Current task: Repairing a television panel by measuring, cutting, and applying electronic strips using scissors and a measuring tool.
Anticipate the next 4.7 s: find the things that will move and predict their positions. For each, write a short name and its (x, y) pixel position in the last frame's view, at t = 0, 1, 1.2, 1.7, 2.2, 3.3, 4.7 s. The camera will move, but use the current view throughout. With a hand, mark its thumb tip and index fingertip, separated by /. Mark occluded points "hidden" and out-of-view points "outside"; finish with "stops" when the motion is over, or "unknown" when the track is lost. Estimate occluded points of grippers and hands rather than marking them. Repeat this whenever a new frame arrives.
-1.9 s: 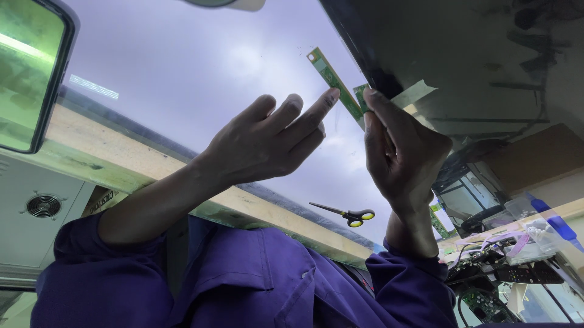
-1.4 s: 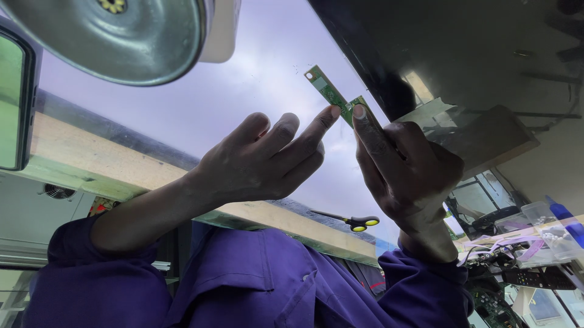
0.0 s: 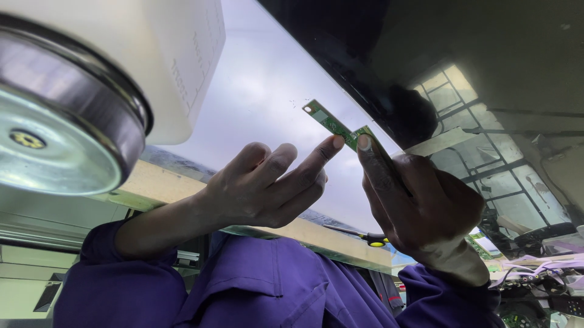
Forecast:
loose green circuit board strip: (374, 142) (369, 142) (370, 141) (367, 137) (345, 134) (357, 135) (375, 141)
right hand: (377, 152)/(364, 137) (367, 150)/(360, 133) (371, 148)/(360, 133) (367, 146)/(357, 131) (355, 145)/(337, 135) (361, 150)/(351, 140) (378, 154)/(368, 142)

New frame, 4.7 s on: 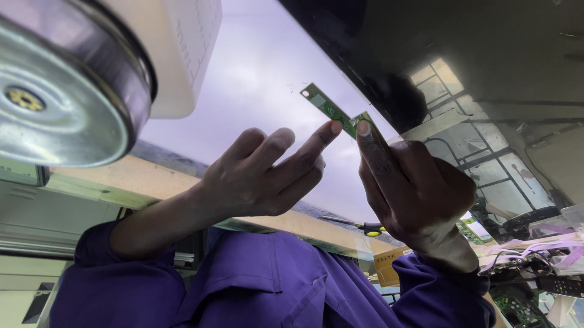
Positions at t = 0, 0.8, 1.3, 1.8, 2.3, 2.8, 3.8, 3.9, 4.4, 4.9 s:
loose green circuit board strip: (370, 126) (376, 134) (372, 128) (359, 114) (359, 114) (355, 112) (355, 108) (349, 107) (348, 107) (343, 105)
right hand: (374, 139)/(365, 126) (375, 145)/(367, 130) (373, 137)/(364, 124) (369, 131)/(355, 117) (362, 130)/(355, 118) (359, 123)/(350, 113) (356, 122)/(347, 111) (355, 123)/(345, 111) (352, 123)/(341, 111) (344, 121)/(337, 109)

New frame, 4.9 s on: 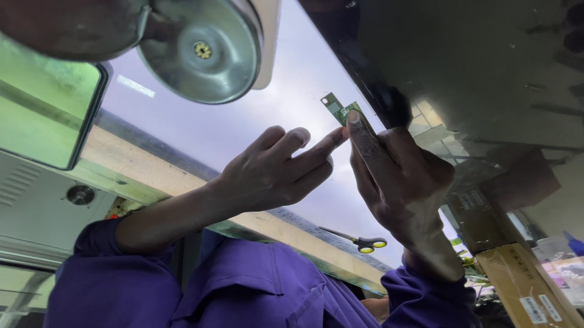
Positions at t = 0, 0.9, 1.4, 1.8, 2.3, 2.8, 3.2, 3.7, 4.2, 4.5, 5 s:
loose green circuit board strip: (355, 110) (364, 188) (359, 187) (366, 195) (357, 213) (281, 233) (280, 221) (188, 243) outside (139, 320) (138, 302)
left hand: (319, 151)/(311, 164) (316, 146)/(337, 140) (307, 136)/(347, 122) (308, 131)/(347, 118) (308, 178)/(302, 183) (177, 304)/(180, 293) outside/(103, 326) outside (56, 302)/(66, 287) (71, 281)/(85, 267) (17, 297)/(59, 274)
right hand: (354, 125)/(351, 111) (352, 178)/(380, 150) (348, 178)/(370, 157) (355, 185)/(374, 167) (346, 207)/(361, 183) (274, 232)/(274, 224) (245, 195)/(223, 186) (154, 229)/(120, 218) (57, 326)/(26, 327) (93, 316)/(66, 313) outside/(40, 314)

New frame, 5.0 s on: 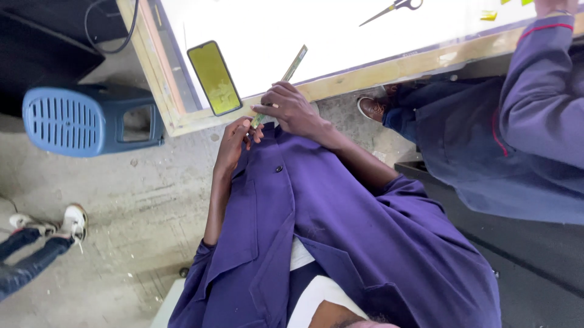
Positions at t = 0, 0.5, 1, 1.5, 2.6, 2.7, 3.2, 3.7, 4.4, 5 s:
loose green circuit board strip: (280, 86) (277, 106) (279, 108) (293, 96) (322, 41) (317, 37) (304, 48) (232, 65) (224, 90) (221, 96)
left hand: (249, 122)/(262, 126) (241, 137)/(244, 144) (240, 134)/(248, 140) (180, 90)/(191, 97) (181, 91)/(191, 97) (180, 92)/(191, 98) (181, 91)/(191, 98) (211, 82)/(224, 86) (206, 76)/(221, 96) (198, 81)/(211, 94)
right hand: (267, 110)/(255, 112) (280, 132)/(286, 111) (259, 126)/(255, 124) (274, 115)/(270, 111) (319, 69)/(301, 79) (317, 67)/(297, 80) (302, 85)/(283, 81) (261, 108)/(256, 112) (258, 115)/(258, 120) (257, 119)/(255, 125)

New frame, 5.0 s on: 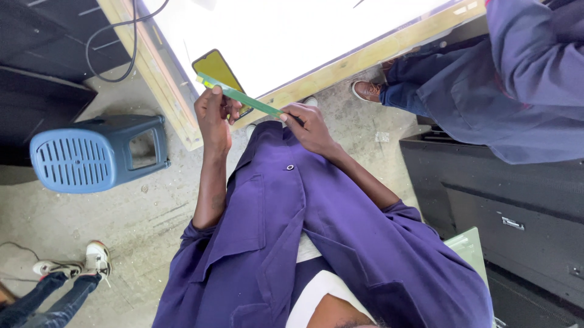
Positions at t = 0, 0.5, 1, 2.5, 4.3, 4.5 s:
loose green circuit board strip: (242, 97) (254, 91) (251, 95) hidden outside outside
left hand: (218, 87)/(231, 98) (191, 99)/(201, 99) (192, 104)/(203, 107) (189, 99)/(202, 104) (186, 95)/(199, 106) (186, 97)/(197, 106)
right hand: (282, 113)/(279, 119) (291, 111)/(287, 116) (286, 115)/(282, 120) outside unknown

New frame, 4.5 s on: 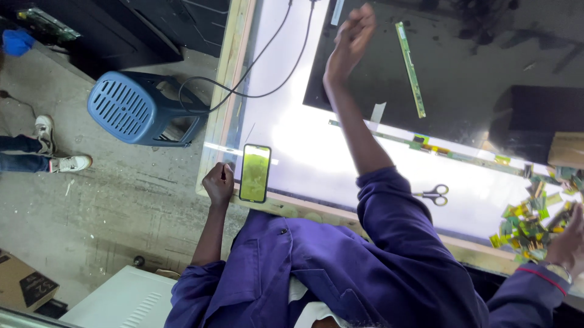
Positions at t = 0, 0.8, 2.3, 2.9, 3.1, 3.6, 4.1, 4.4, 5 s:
smartphone with yellow-green screen: (255, 173) (255, 173) (255, 173) (255, 173) (251, 175) (300, 186) (313, 191) stops
left hand: (224, 165)/(227, 175) (166, 108)/(176, 115) (46, 178)/(46, 172) (193, 191)/(205, 196) (206, 186)/(212, 191) (207, 185)/(214, 191) (203, 174)/(212, 180) (228, 156)/(218, 151) (176, 193)/(175, 194)
right hand: (349, 22)/(362, 7) (164, 318)/(129, 299) (136, 317)/(150, 319) (223, 218)/(212, 209) (232, 212)/(226, 191) (272, 216)/(277, 196) (242, 204)/(241, 188) (240, 199)/(247, 181) (245, 201)/(248, 183)

